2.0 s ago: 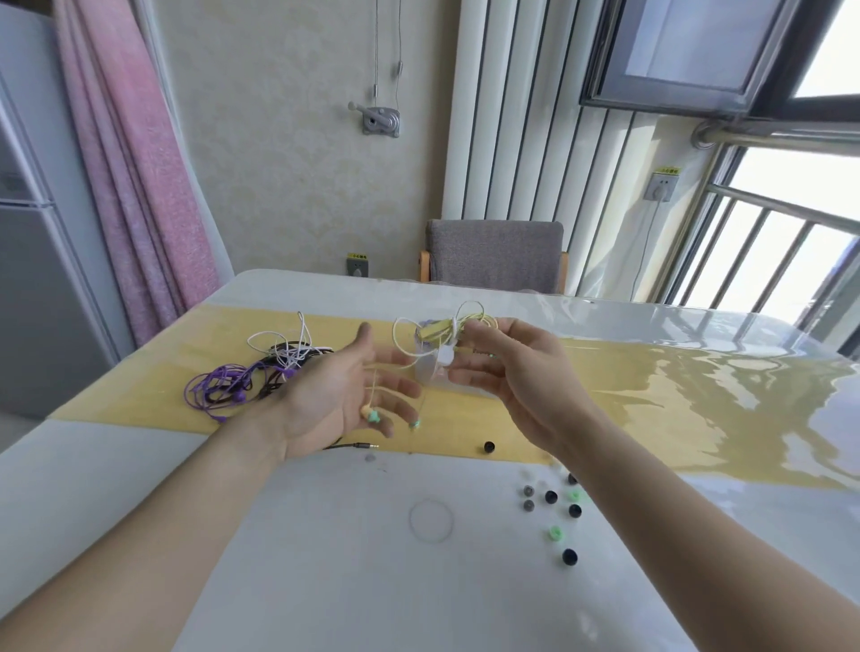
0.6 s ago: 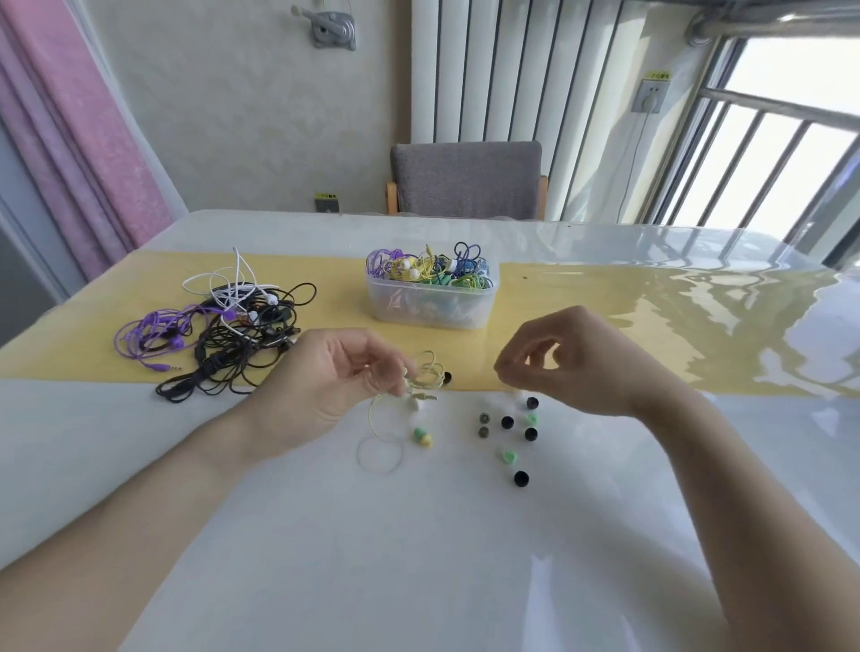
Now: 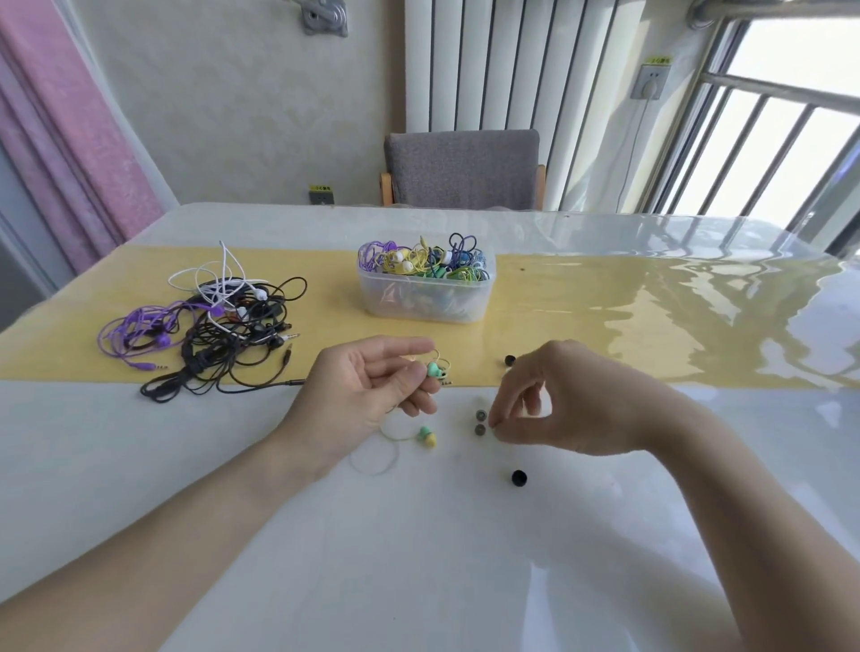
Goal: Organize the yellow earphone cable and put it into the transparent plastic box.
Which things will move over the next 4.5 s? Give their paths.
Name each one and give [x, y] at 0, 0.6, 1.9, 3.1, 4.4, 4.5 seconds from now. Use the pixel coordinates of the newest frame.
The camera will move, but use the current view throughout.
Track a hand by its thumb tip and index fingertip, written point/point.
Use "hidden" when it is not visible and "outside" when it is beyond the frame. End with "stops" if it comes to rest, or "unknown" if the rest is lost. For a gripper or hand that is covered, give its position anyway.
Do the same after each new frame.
green ear tip: [484, 425] [449, 376] [442, 389] [432, 389] [429, 390] hidden
left hand: [420, 370]/[435, 351] [432, 379]/[434, 363] [427, 392]/[428, 382] [401, 377]/[411, 386] [396, 366]/[404, 385] [400, 363]/[405, 383]
right hand: [498, 432]/[494, 433] [448, 394]/[442, 379] [451, 393]/[444, 388] [438, 388]/[421, 393] [440, 390]/[424, 404] [440, 390]/[423, 401]

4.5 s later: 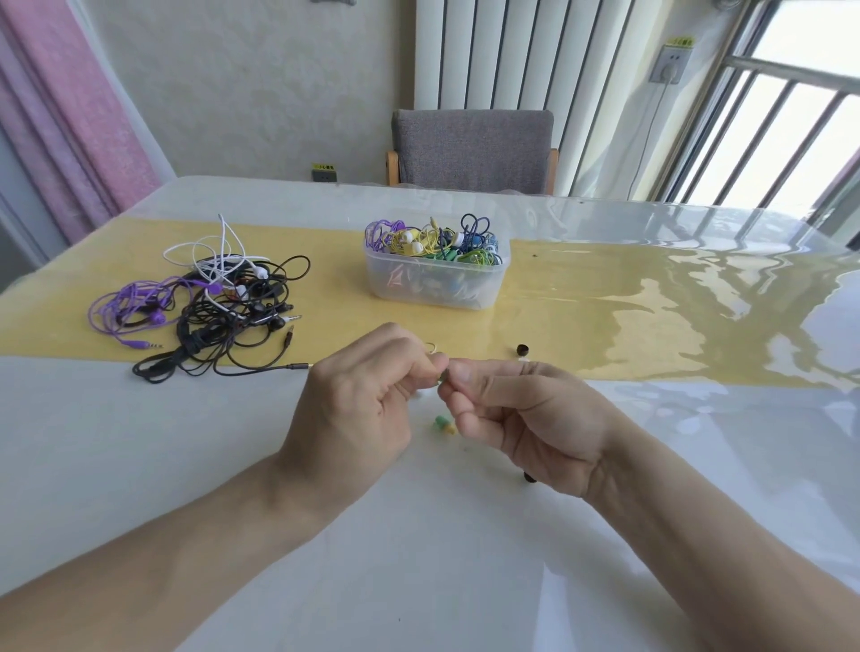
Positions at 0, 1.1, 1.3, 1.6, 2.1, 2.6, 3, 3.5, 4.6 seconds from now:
yellow earphone cable: [433, 370] [430, 376] [428, 380] [421, 377] [424, 374] [420, 368] [419, 366] [426, 369] [413, 369]
green ear tip: hidden hidden hidden [544, 409] [542, 393] [456, 364] [459, 357] [462, 365] [435, 389]
left hand: [410, 350]/[415, 372] [448, 375]/[448, 370] [448, 388]/[453, 375] [436, 367]/[455, 363] [435, 388]/[453, 364] [441, 375]/[446, 353] [438, 370]/[442, 349] [445, 381]/[450, 359] [428, 402]/[434, 388]
right hand: [455, 380]/[436, 392] [450, 387]/[462, 379] [459, 384]/[454, 374] [539, 389]/[537, 387] [544, 385]/[541, 391] [459, 374]/[463, 374] [470, 367]/[456, 353] [474, 372]/[457, 368] [445, 390]/[445, 388]

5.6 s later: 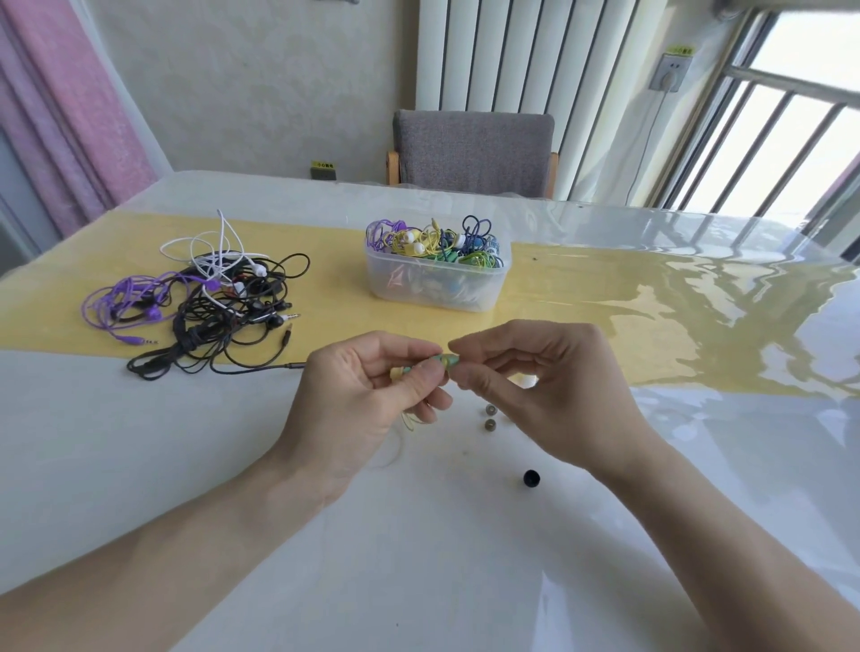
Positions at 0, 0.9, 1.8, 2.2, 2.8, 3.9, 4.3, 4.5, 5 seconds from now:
yellow earphone cable: [422, 376] [417, 373] [415, 366] [411, 366] [407, 369] [416, 380] [430, 374] [425, 382] [402, 370]
green ear tip: hidden hidden [406, 358] [409, 358] hidden hidden hidden [392, 483] [393, 484]
green ear tip: [451, 360] [442, 374] [450, 355] [450, 353] [439, 367] [441, 370] [447, 355] [442, 353] [401, 328]
left hand: [441, 370]/[440, 356] [440, 385]/[434, 377] [433, 358]/[432, 344] [437, 360]/[435, 343] [429, 374]/[429, 369] [440, 375]/[440, 364] [441, 371]/[443, 339] [427, 370]/[435, 334] [397, 329]/[397, 321]
right hand: [457, 371]/[450, 356] [452, 384]/[451, 378] [444, 376]/[452, 348] [457, 360]/[460, 352] [453, 375]/[441, 377] [451, 379]/[439, 380] [446, 367]/[447, 362] [456, 360]/[457, 333] [409, 456]/[400, 458]

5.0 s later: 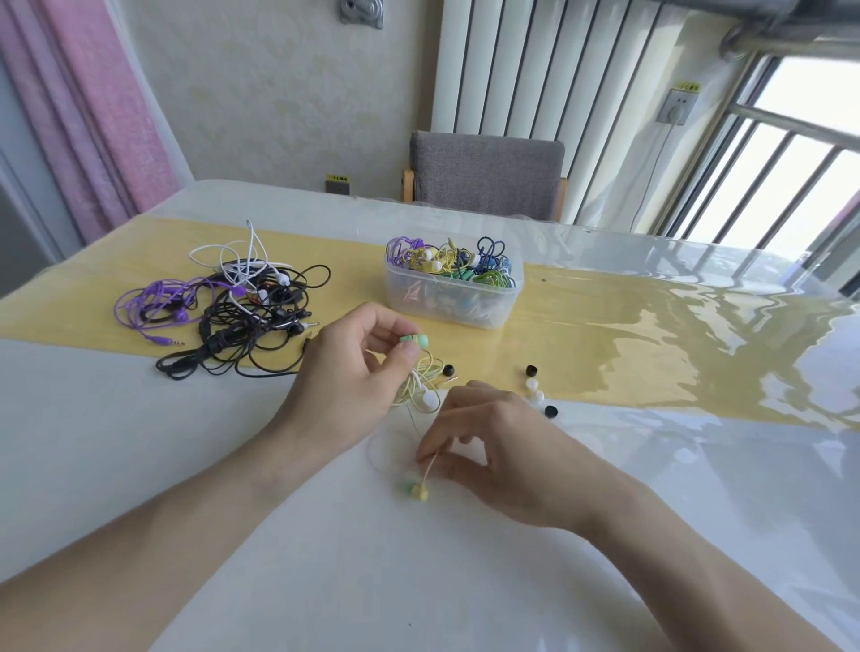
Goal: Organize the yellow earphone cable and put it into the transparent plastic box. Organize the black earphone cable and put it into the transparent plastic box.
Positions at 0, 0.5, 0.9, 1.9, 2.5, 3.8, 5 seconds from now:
yellow earphone cable: [422, 380] [417, 372] [421, 369] [427, 245] [424, 256] [427, 241] [427, 241]
bundled black earphone cable: [198, 356] [198, 356] [198, 356] [198, 356] [198, 356] [334, 270] [407, 322]
green ear tip: [422, 341] [401, 368] [411, 370] hidden hidden hidden hidden
left hand: [418, 342]/[417, 334] [428, 381]/[407, 350] [412, 376]/[400, 354] [372, 321]/[376, 303] [338, 317]/[346, 295] [307, 203]/[313, 189] [381, 350]/[393, 318]
right hand: [424, 463]/[416, 465] [437, 375]/[437, 349] [407, 401]/[389, 348] [441, 235]/[426, 227] [434, 242]/[425, 253] [332, 335]/[338, 298] [385, 353]/[409, 344]

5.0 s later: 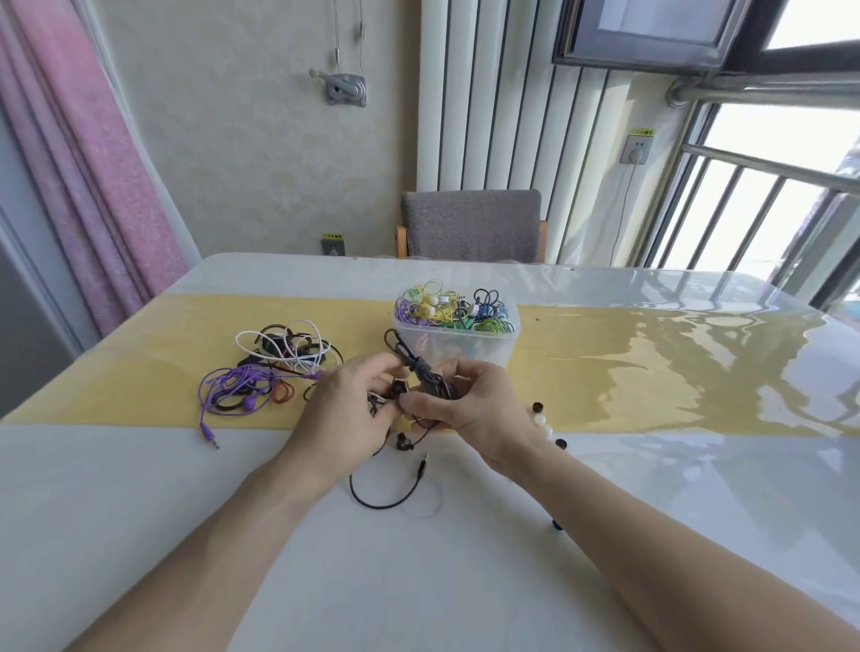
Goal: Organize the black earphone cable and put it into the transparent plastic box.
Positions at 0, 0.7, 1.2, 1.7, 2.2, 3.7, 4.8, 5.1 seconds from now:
bundled black earphone cable: [422, 374] [485, 332] [433, 400] [398, 389] [420, 446] [454, 443] [445, 441] [446, 444]
black ear tip: [537, 407] [537, 407] [537, 407] [537, 407] [537, 407] hidden [460, 419] [457, 422]
left hand: [400, 402]/[409, 372] [380, 379]/[390, 338] [436, 386]/[447, 394] [380, 344]/[401, 379] [409, 377]/[398, 342] [465, 433]/[457, 411] [448, 418]/[444, 411] [447, 421]/[447, 417]
right hand: [405, 404]/[425, 394] [467, 355]/[464, 350] [448, 460]/[441, 443] [455, 453]/[438, 450] [457, 466]/[449, 462] [526, 374]/[523, 371] [468, 424]/[465, 417] [464, 427]/[458, 418]

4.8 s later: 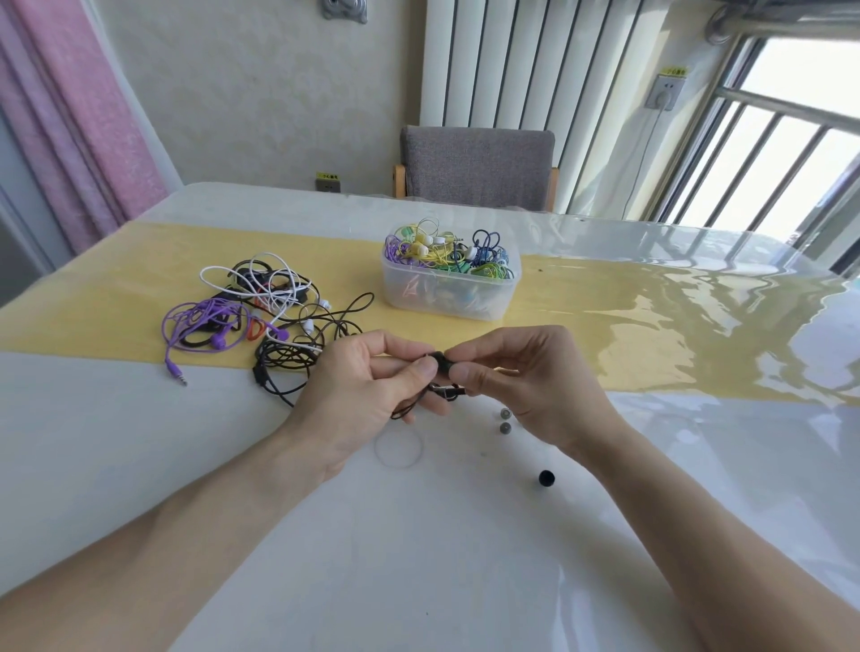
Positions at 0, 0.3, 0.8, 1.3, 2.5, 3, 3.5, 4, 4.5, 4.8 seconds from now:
bundled black earphone cable: [430, 390] [430, 392] [429, 400] [422, 399] [431, 394] [432, 379] [433, 408] [427, 402] [422, 415] [421, 417]
black ear tip: [446, 366] [443, 369] [444, 376] [442, 372] [445, 364] [433, 312] [404, 306] hidden hidden hidden
left hand: [434, 365]/[430, 357] [433, 368]/[434, 364] [434, 376]/[433, 370] [432, 378]/[435, 368] [434, 366]/[441, 353] [432, 323]/[425, 301] [412, 319]/[415, 310] [432, 332]/[430, 339] [458, 381]/[462, 374] [462, 386]/[464, 373]
right hand: [455, 373]/[452, 364] [451, 375]/[445, 365] [452, 382]/[447, 373] [450, 377]/[448, 369] [451, 371]/[451, 380] [459, 340]/[457, 326] [438, 368]/[448, 348] [457, 338]/[451, 355] [516, 344]/[525, 362] [552, 450]/[549, 425]

